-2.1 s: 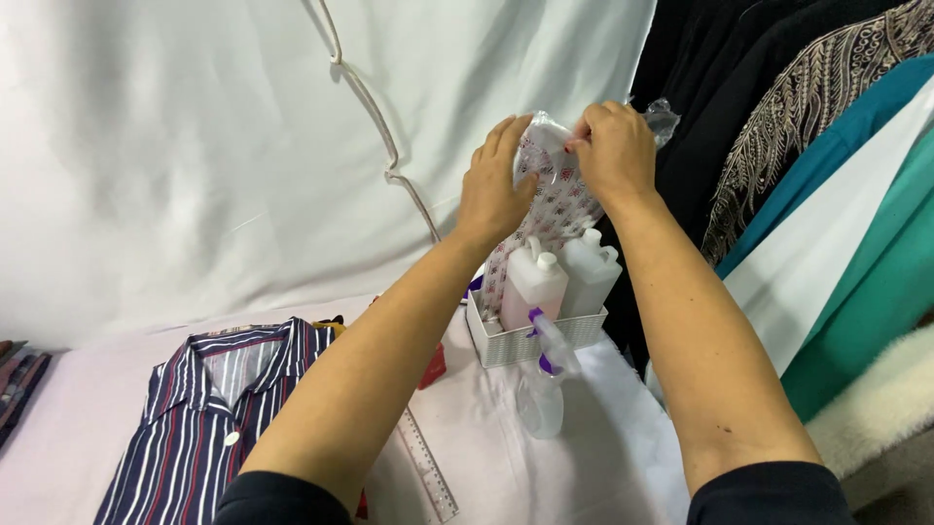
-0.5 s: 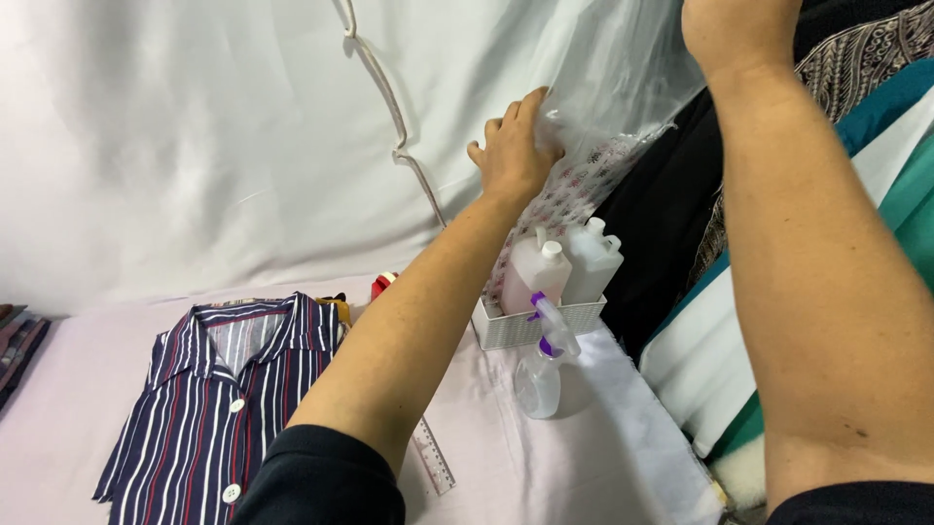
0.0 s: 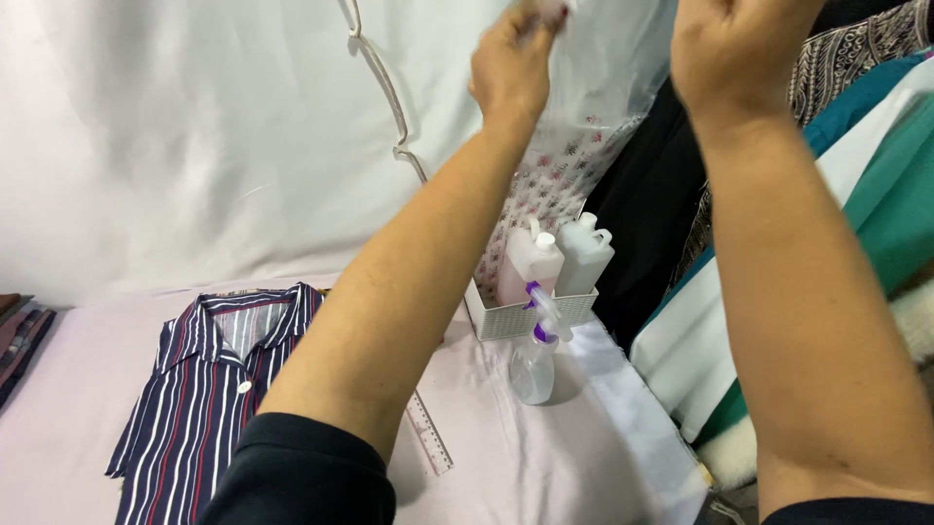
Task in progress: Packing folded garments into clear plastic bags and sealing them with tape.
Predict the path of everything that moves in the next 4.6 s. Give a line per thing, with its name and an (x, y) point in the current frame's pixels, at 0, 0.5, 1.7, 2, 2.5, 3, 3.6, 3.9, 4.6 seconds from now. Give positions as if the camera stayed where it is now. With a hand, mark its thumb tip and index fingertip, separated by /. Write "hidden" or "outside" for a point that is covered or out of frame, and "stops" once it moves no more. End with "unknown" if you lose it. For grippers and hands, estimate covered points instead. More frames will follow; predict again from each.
clear plastic bag: (606, 66) hidden (276, 399) (309, 382) (348, 383) (309, 497) outside (275, 498) (268, 524)

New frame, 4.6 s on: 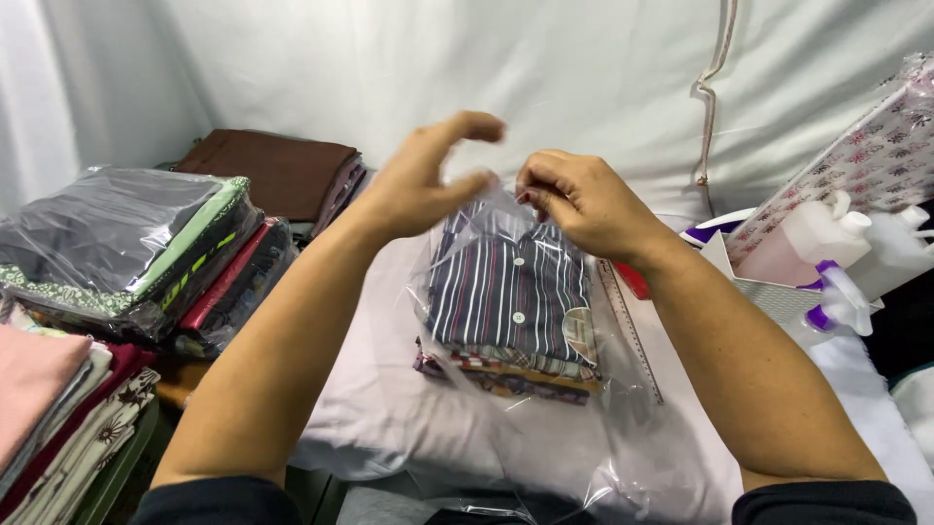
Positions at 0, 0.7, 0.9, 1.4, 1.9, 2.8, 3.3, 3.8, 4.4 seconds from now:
clear plastic bag: (525, 357) (541, 346) (542, 348) (556, 372) (579, 369) (588, 358) (539, 463) (525, 467) (524, 467)
left hand: (470, 170)/(489, 135) (527, 169)/(519, 176) (529, 180)/(522, 187) (526, 203)/(512, 222) (506, 209)/(497, 238) (459, 247)/(477, 250) (435, 381)/(419, 397) (411, 420)/(420, 407) (406, 414)/(424, 386)
right hand: (534, 191)/(526, 198) (570, 185)/(566, 196) (571, 175)/(565, 203) (602, 221)/(598, 245) (672, 212)/(666, 218) (739, 258)/(701, 296) (614, 422)/(591, 415) (590, 428)/(580, 414) (624, 423)/(589, 408)

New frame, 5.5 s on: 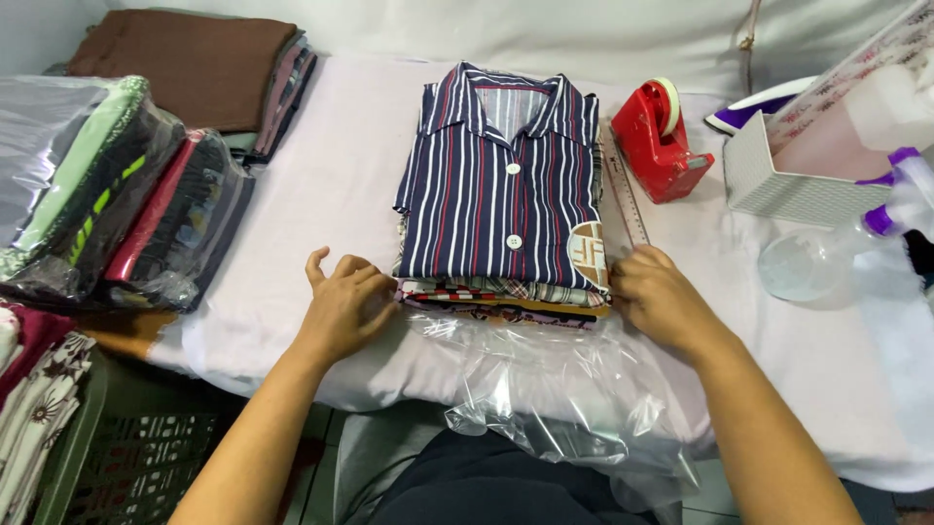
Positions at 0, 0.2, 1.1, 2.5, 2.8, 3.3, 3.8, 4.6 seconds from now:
clear plastic bag: (540, 382) (538, 385) (522, 306) (496, 276) (490, 268) (486, 266) (490, 249) (488, 245)
left hand: (396, 307)/(395, 289) (394, 321)/(391, 309) (377, 214)/(378, 196) (388, 179)/(385, 178) (390, 178)/(406, 194) (431, 152)/(427, 175) (432, 120)/(420, 160) (381, 180)/(402, 218)
right hand: (628, 305)/(622, 303) (627, 331)/(623, 326) (637, 239)/(622, 213) (616, 198)/(618, 206) (577, 202)/(577, 240) (597, 184)/(577, 198) (595, 201)/(593, 220) (594, 196)/(590, 205)

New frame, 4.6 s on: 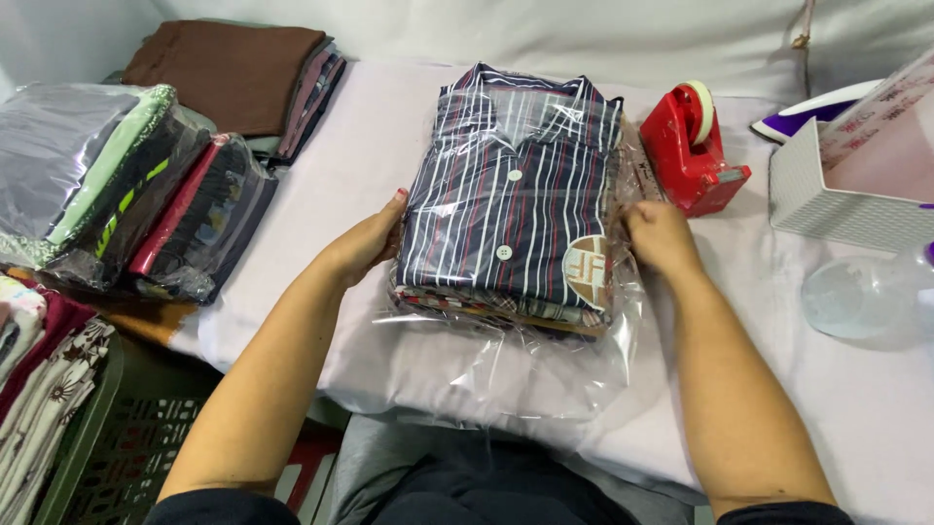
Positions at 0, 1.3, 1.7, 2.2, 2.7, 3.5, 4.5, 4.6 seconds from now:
clear plastic bag: (511, 255) (511, 225) (510, 233) (524, 254) (529, 233) (540, 227) (553, 245) (555, 249)
stack of folded garments with navy striped shirt: (511, 201) (511, 196) (508, 195) (508, 194) (524, 194) (538, 192) (549, 226) (552, 246)
left hand: (401, 190)/(424, 226) (459, 138)/(466, 173) (457, 137)/(463, 172) (410, 148)/(418, 198) (439, 151)/(457, 176) (436, 137)/(452, 135) (465, 93)/(475, 102) (473, 98)/(482, 102)
right hand: (627, 204)/(624, 214) (619, 284)/(596, 251) (669, 280)/(647, 288) (624, 218)/(623, 236) (636, 172)/(616, 169) (659, 177)/(645, 165) (634, 123)/(630, 113) (639, 116)/(625, 107)

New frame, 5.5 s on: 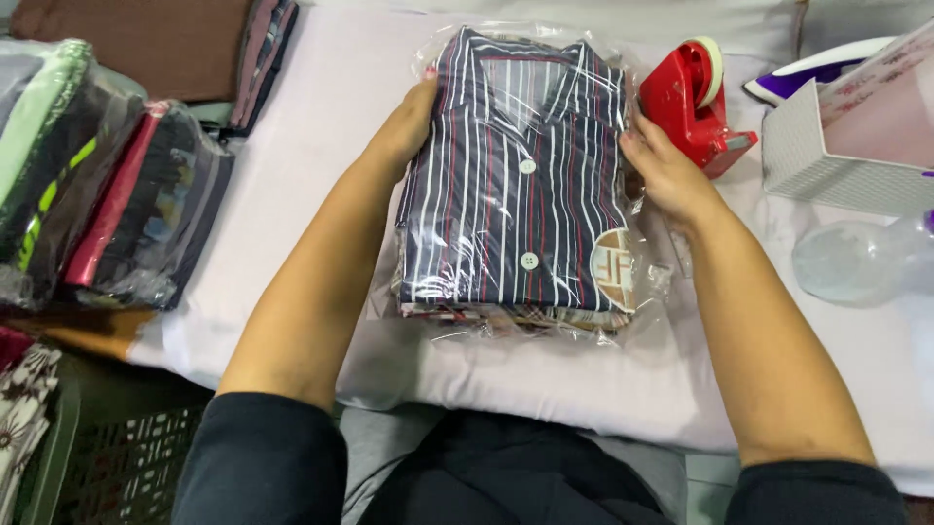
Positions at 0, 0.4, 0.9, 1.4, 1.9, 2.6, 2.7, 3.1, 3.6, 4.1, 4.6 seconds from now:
clear plastic bag: (522, 190) (516, 207) (514, 215) (503, 221) (510, 212) (519, 212) (520, 207) (518, 204) (520, 173) (520, 167) (519, 151)
stack of folded garments with navy striped shirt: (520, 184) (511, 192) (511, 192) (511, 192) (511, 192) (515, 200) (517, 195) (517, 202) (522, 167) (522, 156) (521, 139)
left hand: (441, 85)/(432, 93) (368, 256)/(367, 239) (362, 319)/(343, 270) (340, 320)/(320, 272) (292, 230)/(316, 224) (448, 131)/(448, 148) (462, 134)/(455, 147) (425, 111)/(444, 136) (424, 83)/(441, 116) (440, 35)/(451, 55) (443, 4)/outside
right hand: (633, 136)/(622, 120) (656, 334)/(655, 293) (682, 331)/(688, 338) (676, 353)/(681, 354) (705, 335)/(704, 315) (701, 319)/(696, 311) (702, 319)/(697, 312) (701, 254)/(653, 255) (634, 96)/(612, 101) (619, 43)/(592, 73) (614, 28)/(607, 27)

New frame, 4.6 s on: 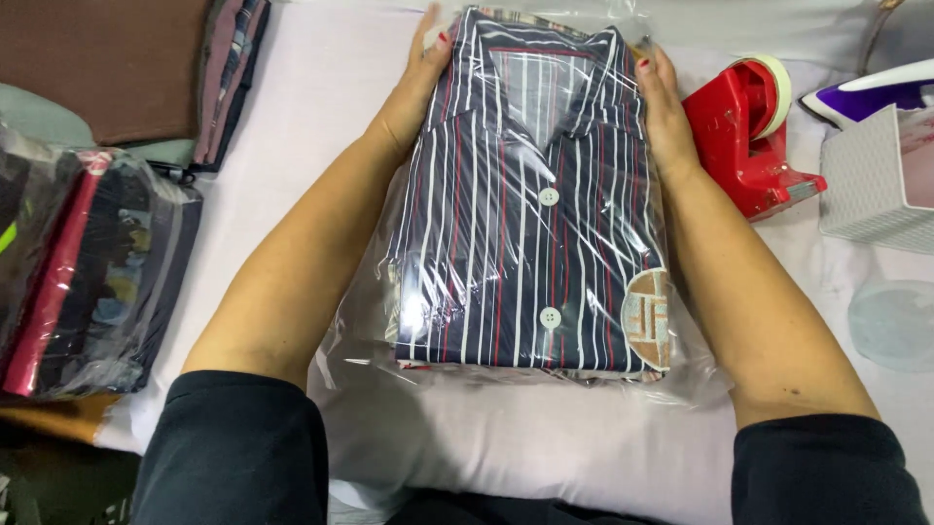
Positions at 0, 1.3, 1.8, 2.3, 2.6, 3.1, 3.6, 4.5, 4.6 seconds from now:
clear plastic bag: (533, 211) (543, 257) (550, 277) (551, 286) (542, 264) (536, 244) (529, 249) (491, 289) (483, 298)
stack of folded garments with navy striped shirt: (536, 201) (529, 265) (529, 265) (529, 265) (529, 265) (530, 234) (522, 247) (479, 285) (476, 295)
left hand: (440, 42)/(435, 22) (555, 162)/(538, 131) (607, 324)/(589, 237) (600, 319)/(586, 234) (553, 269)/(543, 160) (381, 231)/(404, 241) (457, 187)/(412, 183) (654, 228)/(565, 167) (661, 266)/(585, 189)
right hand: (651, 66)/(638, 57) (711, 187)/(689, 167) (731, 406)/(734, 367) (727, 458)/(737, 455) (749, 398)/(744, 378) (701, 261)/(652, 272) (632, 205)/(615, 207) (475, 397)/(466, 365) (441, 401)/(428, 364)

